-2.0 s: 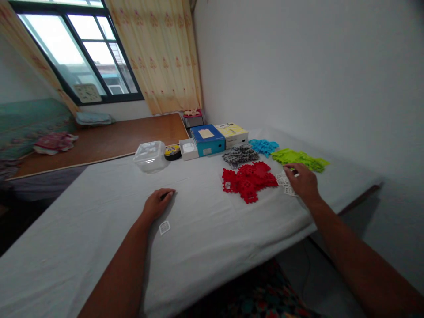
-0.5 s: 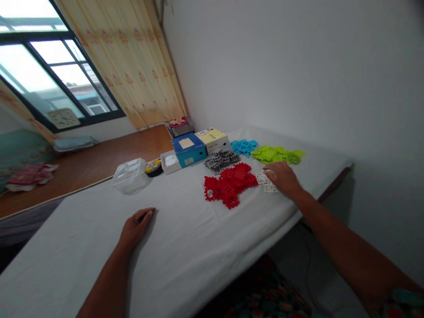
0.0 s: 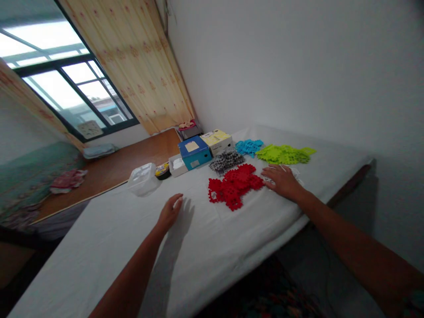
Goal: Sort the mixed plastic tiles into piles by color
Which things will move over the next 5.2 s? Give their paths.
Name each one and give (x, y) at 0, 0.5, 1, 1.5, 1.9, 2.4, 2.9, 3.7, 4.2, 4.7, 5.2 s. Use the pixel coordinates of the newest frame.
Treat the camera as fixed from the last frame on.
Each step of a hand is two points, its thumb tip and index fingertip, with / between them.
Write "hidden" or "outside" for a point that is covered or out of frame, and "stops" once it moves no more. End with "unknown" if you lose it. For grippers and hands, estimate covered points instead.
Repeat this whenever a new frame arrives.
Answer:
left hand: (183, 198)/(184, 197) (217, 179)/(221, 177) (185, 197)/(196, 201) (187, 198)/(198, 204) (185, 197)/(198, 204) (185, 198)/(199, 204) (188, 198)/(200, 204) (191, 199)/(199, 204) (195, 197)/(199, 201) (139, 195)/(139, 186) (137, 192)/(140, 191)
right hand: (265, 180)/(262, 174) (263, 183)/(256, 177) (186, 261)/(185, 260) (190, 245)/(190, 253) (193, 243)/(195, 250) (193, 241)/(196, 249) (194, 242)/(196, 250) (192, 241)/(192, 246) (194, 237)/(195, 242) (196, 238)/(197, 245) (197, 236)/(199, 243)

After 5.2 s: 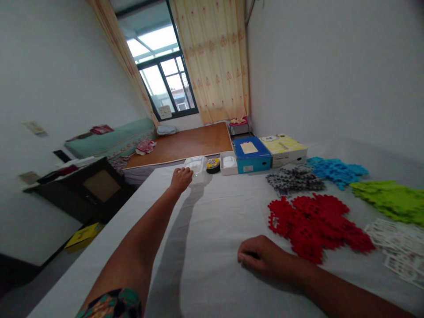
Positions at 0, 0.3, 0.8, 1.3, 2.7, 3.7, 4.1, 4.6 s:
clear plastic container: (195, 170) (197, 191) (214, 229) (212, 226) (245, 238) stops
clear plastic lid: (194, 163) (195, 183) (210, 206) (166, 209) (191, 219) stops
left hand: (190, 177)/(192, 176) (195, 203)/(198, 199) (193, 212)/(198, 196) (158, 222)/(141, 207) (222, 218)/(224, 210) (223, 219)/(224, 213) stops
right hand: (243, 260)/(242, 268) (243, 256)/(243, 263) (249, 235)/(248, 241) (230, 246)/(221, 226) (365, 201)/(365, 180) (344, 180)/(344, 158) (324, 178)/(318, 159) (322, 175)/(319, 160)

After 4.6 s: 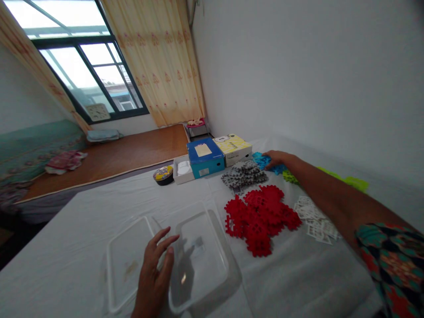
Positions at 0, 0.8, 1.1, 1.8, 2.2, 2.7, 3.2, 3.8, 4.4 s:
small bunch of blue tiles: hidden (269, 157) (273, 147) (194, 251) (194, 246) (204, 213) (263, 156) hidden hidden
handful of lime green tiles: (324, 185) (324, 185) (324, 185) (324, 185) (324, 185) (324, 185) (324, 185) (317, 181) (308, 176)
right hand: (265, 169)/(262, 156) (268, 164)/(267, 155) (271, 154)/(273, 147) (201, 258)/(188, 251) (201, 252)/(190, 244) (208, 222)/(199, 211) (262, 163)/(264, 155) (303, 190)/(297, 167) (309, 184)/(299, 169)

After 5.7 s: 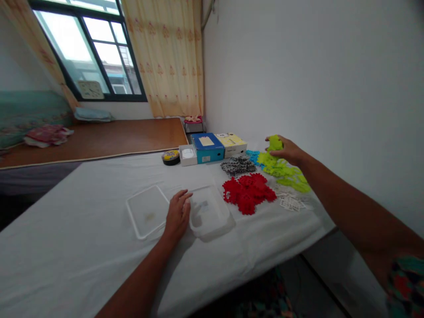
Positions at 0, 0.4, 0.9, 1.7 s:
handful of lime green tiles: (274, 144) (206, 208) (201, 206) (201, 206)
right hand: (268, 155)/(265, 143) (199, 201)/(195, 184) (229, 183)/(224, 168) (273, 175)/(275, 166)

